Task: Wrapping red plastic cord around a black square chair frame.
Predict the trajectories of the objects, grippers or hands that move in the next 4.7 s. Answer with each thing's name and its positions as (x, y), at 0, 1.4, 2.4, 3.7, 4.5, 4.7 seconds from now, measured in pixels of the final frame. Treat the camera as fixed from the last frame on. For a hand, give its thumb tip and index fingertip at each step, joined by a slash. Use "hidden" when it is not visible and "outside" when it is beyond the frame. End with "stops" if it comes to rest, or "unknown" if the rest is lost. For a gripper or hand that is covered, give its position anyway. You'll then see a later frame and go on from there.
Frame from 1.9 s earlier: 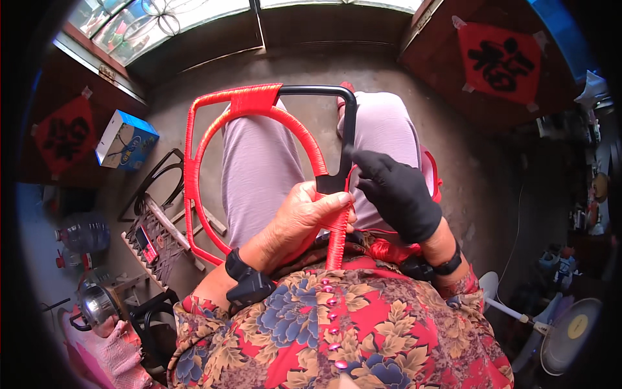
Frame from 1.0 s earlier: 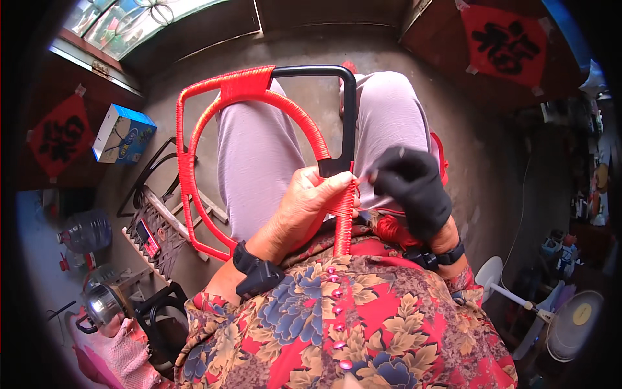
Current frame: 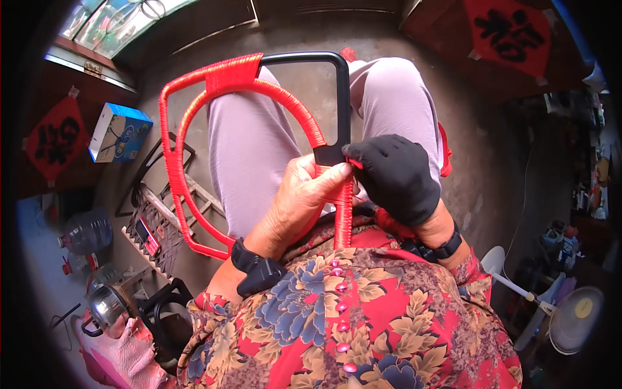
black square chair frame partly wrapped in red cord: (258, 156) (266, 149) (257, 154) (255, 155) (229, 164) (200, 168)
bundle of red plastic cord: (391, 222) (305, 137) (458, 144) (399, 180) (483, 182) (464, 216)
left hand: (350, 167)/(356, 167) (304, 146)/(289, 115) (317, 156)/(318, 129) (349, 171)/(350, 160) (275, 137)/(293, 138) (168, 158)/(228, 133)
right hand: (360, 167)/(356, 151) (354, 144)/(330, 110) (479, 135)/(464, 122) (399, 163)/(394, 173) (358, 30)/(349, 30) (374, 9)/(374, 8)

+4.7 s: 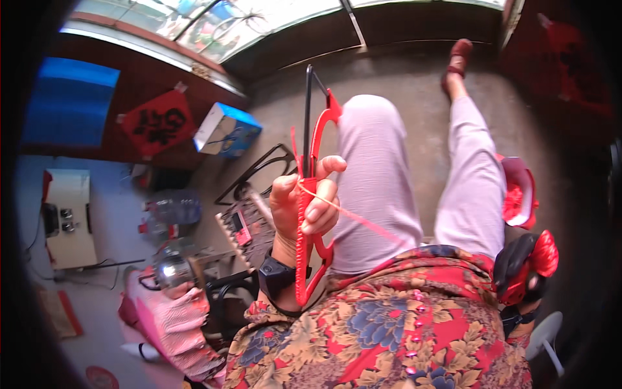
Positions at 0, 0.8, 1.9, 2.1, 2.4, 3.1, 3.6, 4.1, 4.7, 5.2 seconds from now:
black square chair frame partly wrapped in red cord: (315, 187) (316, 188) (362, 183) (363, 181) (356, 182) (361, 179) (355, 181) (357, 185) (361, 180) (358, 178)
bundle of red plastic cord: (533, 265) (519, 215) (374, 179) (403, 191) (479, 185) (489, 193) (484, 201) (485, 192) (399, 149) (444, 158)
left hand: (288, 174)/(342, 163) (380, 172)/(379, 173) (365, 174)/(361, 161) (410, 213)/(390, 188) (404, 182)/(394, 163) (403, 178)/(404, 168) (396, 172)/(404, 178) (408, 180)/(417, 189) (391, 184)/(392, 168) (393, 179)/(408, 170)
right hand: (460, 42)/(460, 41) (448, 64)/(452, 65) (448, 172)/(468, 130) (403, 203)/(398, 174) (471, 192)/(471, 173) (479, 190)/(468, 166) (495, 170)/(487, 172) (484, 167)/(479, 172) (461, 162)/(458, 153) (460, 167)/(452, 149)

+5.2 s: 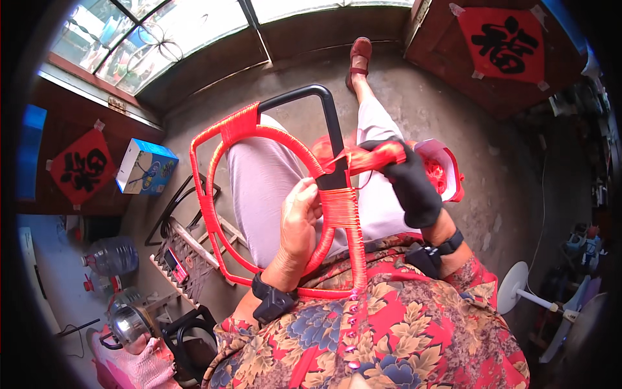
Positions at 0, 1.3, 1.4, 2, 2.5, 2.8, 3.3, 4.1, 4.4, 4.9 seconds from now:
bundle of red plastic cord: (362, 158) (411, 186) (413, 184) (399, 165) (396, 180) (418, 188) (513, 207) (305, 198) (429, 152) (470, 176)
left hand: (311, 187)/(326, 175) (325, 189)/(328, 179) (326, 189)/(328, 179) (327, 188)/(328, 182) (337, 189)/(339, 181) (338, 186)/(338, 182) (317, 179)/(328, 186) (321, 212)/(295, 195) (312, 186)/(301, 170) (315, 187)/(316, 179)
right hand: (379, 163)/(369, 147) (386, 192)/(389, 185) (386, 189)/(388, 181) (375, 156)/(377, 156) (380, 187)/(378, 185) (415, 168)/(407, 174) (521, 179)/(515, 174) (348, 189)/(347, 149) (410, 164)/(413, 148) (477, 166)/(472, 162)

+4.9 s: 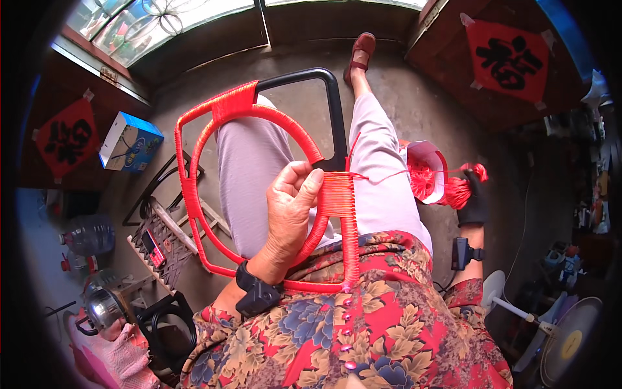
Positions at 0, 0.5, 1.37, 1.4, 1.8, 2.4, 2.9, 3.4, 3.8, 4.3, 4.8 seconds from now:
bundle of red plastic cord: (463, 185) (398, 198) (394, 183) (397, 181) (395, 182) (383, 183) (379, 191) (425, 165) (312, 142) (309, 155) (497, 184)
left hand: (315, 173)/(316, 166) (316, 170)/(317, 163) (318, 166)/(327, 165) (319, 166)/(328, 165) (321, 168)/(330, 166) (331, 186)/(319, 174) (336, 190)/(326, 184) (327, 173)/(325, 159) (307, 173)/(304, 160) (317, 180)/(318, 166) (324, 177)/(323, 156)
right hand: (470, 176)/(466, 172) (389, 194)/(380, 185) (384, 170)/(375, 163) (395, 162)/(386, 156) (400, 161)/(390, 161) (359, 171)/(363, 173) (368, 192)/(365, 185) (429, 156)/(437, 141) (385, 150)/(385, 123) (342, 195)/(335, 174) (504, 183)/(503, 176)

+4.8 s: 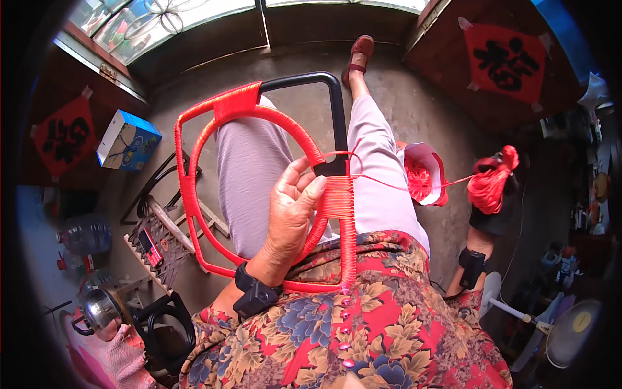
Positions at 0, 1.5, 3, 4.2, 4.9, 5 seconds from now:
bundle of red plastic cord: (492, 181) (373, 206) (305, 183) (375, 198) (418, 180) (418, 179)
left hand: (320, 178)/(318, 158) (327, 175)/(333, 169) (320, 207)/(299, 184) unknown
right hand: (499, 181)/(498, 173) (336, 231)/(328, 189) (320, 194)/(313, 157) (368, 182)/(355, 185) (430, 169)/(420, 165) (430, 166)/(422, 167)

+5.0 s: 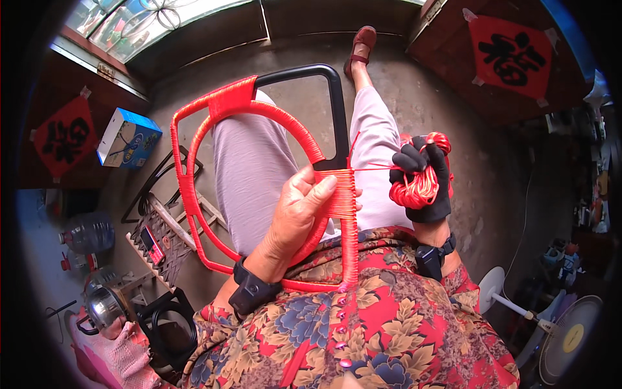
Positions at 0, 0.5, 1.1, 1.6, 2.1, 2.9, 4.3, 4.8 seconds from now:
bundle of red plastic cord: (421, 175) (425, 134) (290, 152) (510, 152) (478, 146) (369, 186) (498, 211) (451, 205)
left hand: (334, 178)/(342, 168) (322, 177)/(305, 146) (310, 175)/(308, 159) (309, 173)/(307, 150) (317, 173)/(315, 159) (315, 173)/(311, 163) (331, 167)/(337, 170) (319, 170)/(320, 165)
right hand: (434, 161)/(426, 162) (420, 128)/(432, 111) (327, 184)/(318, 154) (500, 182)/(495, 163) (500, 150)/(486, 138) (358, 191)/(348, 174) (506, 179)/(500, 170) (329, 196)/(326, 151)

